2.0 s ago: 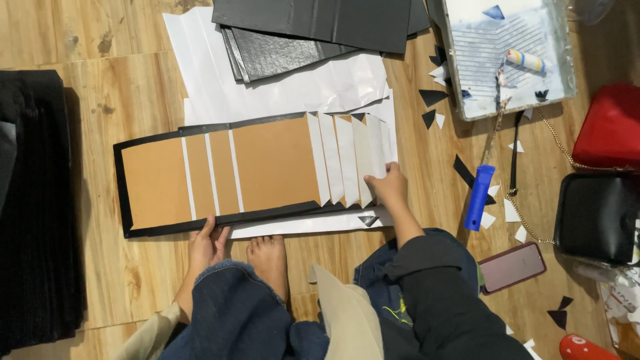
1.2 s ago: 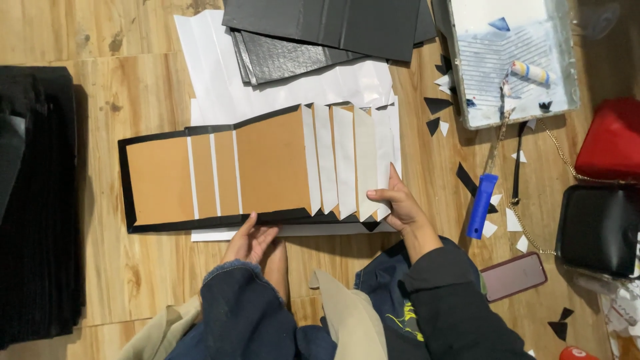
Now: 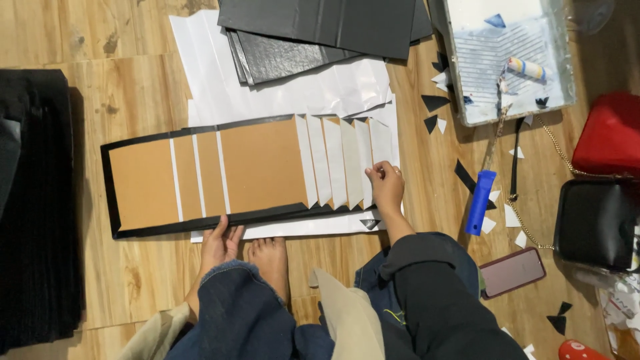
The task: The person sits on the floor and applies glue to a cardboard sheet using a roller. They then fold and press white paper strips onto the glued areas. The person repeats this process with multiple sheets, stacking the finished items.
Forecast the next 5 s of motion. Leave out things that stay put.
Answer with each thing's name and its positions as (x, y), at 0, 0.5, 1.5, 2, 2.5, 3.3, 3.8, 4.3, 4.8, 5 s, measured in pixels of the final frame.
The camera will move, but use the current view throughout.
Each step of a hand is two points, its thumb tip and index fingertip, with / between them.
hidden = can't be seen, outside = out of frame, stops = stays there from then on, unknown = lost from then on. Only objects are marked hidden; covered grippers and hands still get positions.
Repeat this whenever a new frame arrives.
stack of brown cardboard sheets with black edges and white flaps: (247, 171) (247, 170) (247, 169) (246, 167) (239, 170) (238, 173) stops
left hand: (224, 217)/(218, 216) (225, 216)/(220, 218) (252, 203)/(276, 223) (246, 204)/(253, 217) (238, 210)/(231, 211) (240, 210)/(232, 222) (240, 210)/(242, 222) (241, 213)/(263, 232) (238, 210)/(253, 222) (239, 205)/(243, 214)
right hand: (368, 172)/(373, 173) (379, 173)/(394, 165) (359, 184)/(369, 163) (367, 183)/(375, 158) (359, 179)/(369, 165) (372, 181)/(387, 177) (371, 184)/(383, 181) (370, 183)/(381, 174) (357, 198)/(360, 180) (361, 195)/(363, 177)

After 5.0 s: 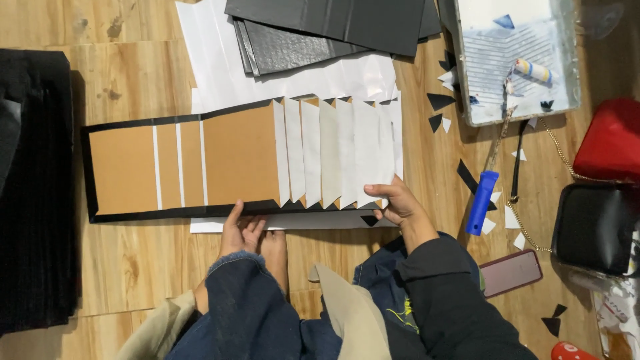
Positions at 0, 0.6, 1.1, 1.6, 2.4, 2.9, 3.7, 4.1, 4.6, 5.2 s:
left hand: (241, 196)/(244, 206) (208, 204)/(200, 203) (220, 204)/(216, 204) (220, 207)/(216, 214) (237, 205)/(240, 223) (250, 201)/(273, 220) (218, 198)/(212, 201) (223, 197)/(220, 194) (234, 202)/(227, 206) (268, 222)/(274, 196)
right hand: (364, 190)/(366, 173) (356, 174)/(364, 169) (370, 174)/(375, 176) (373, 175)/(385, 169) (382, 185)/(384, 183) (359, 190)/(361, 175) (354, 185)/(361, 169) (369, 176)/(370, 178) (378, 182)/(382, 184) (445, 168)/(439, 177)

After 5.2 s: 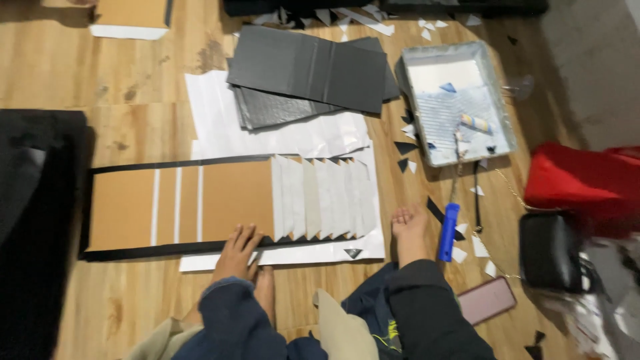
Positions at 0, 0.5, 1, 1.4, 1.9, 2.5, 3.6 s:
glue roller with blue handle: (453, 202) (473, 187) (439, 121) (461, 133) (470, 140) (314, 234) (361, 159)
right hand: (413, 202)/(410, 211) (494, 215)/(483, 218) (436, 141)/(437, 133) (462, 147)/(464, 141) (473, 144)/(482, 137) (355, 204)/(365, 208) (376, 115)/(387, 123)

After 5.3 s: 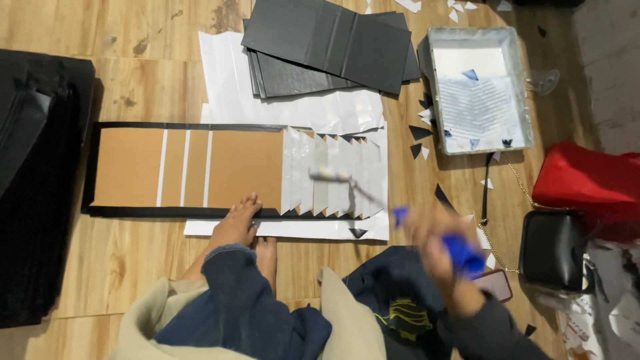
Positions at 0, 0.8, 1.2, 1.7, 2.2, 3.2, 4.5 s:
glue roller with blue handle: (397, 215) (330, 268) (338, 274) (350, 238) (355, 204) (397, 238) (419, 252)
left hand: (255, 226)/(263, 201) (253, 227)/(261, 202) (252, 228)/(261, 202) (254, 228)/(262, 204) (254, 232)/(263, 207) (269, 229)/(271, 217) (264, 221)/(263, 204)
right hand: (415, 260)/(416, 259) (331, 315)/(341, 313) (339, 317)/(347, 313) (356, 269)/(356, 266) (360, 226)/(367, 226) (415, 248)/(418, 257) (449, 277)/(455, 282)

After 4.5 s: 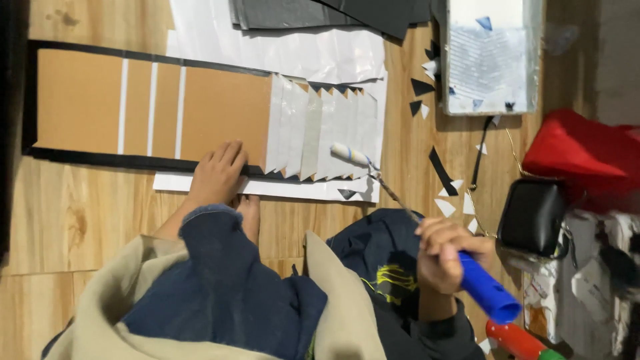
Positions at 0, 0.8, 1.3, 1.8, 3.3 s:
glue roller with blue handle: (418, 220) (425, 227) (436, 241) (418, 211) (392, 205)
left hand: (243, 177)/(242, 157) (235, 173)/(239, 145) (235, 177)/(238, 146) (236, 177)/(239, 143) (237, 188)/(237, 160)
right hand: (449, 248)/(454, 253) (450, 247)/(458, 251) (467, 261)/(469, 265) (431, 231)/(441, 233) (394, 227)/(398, 228)

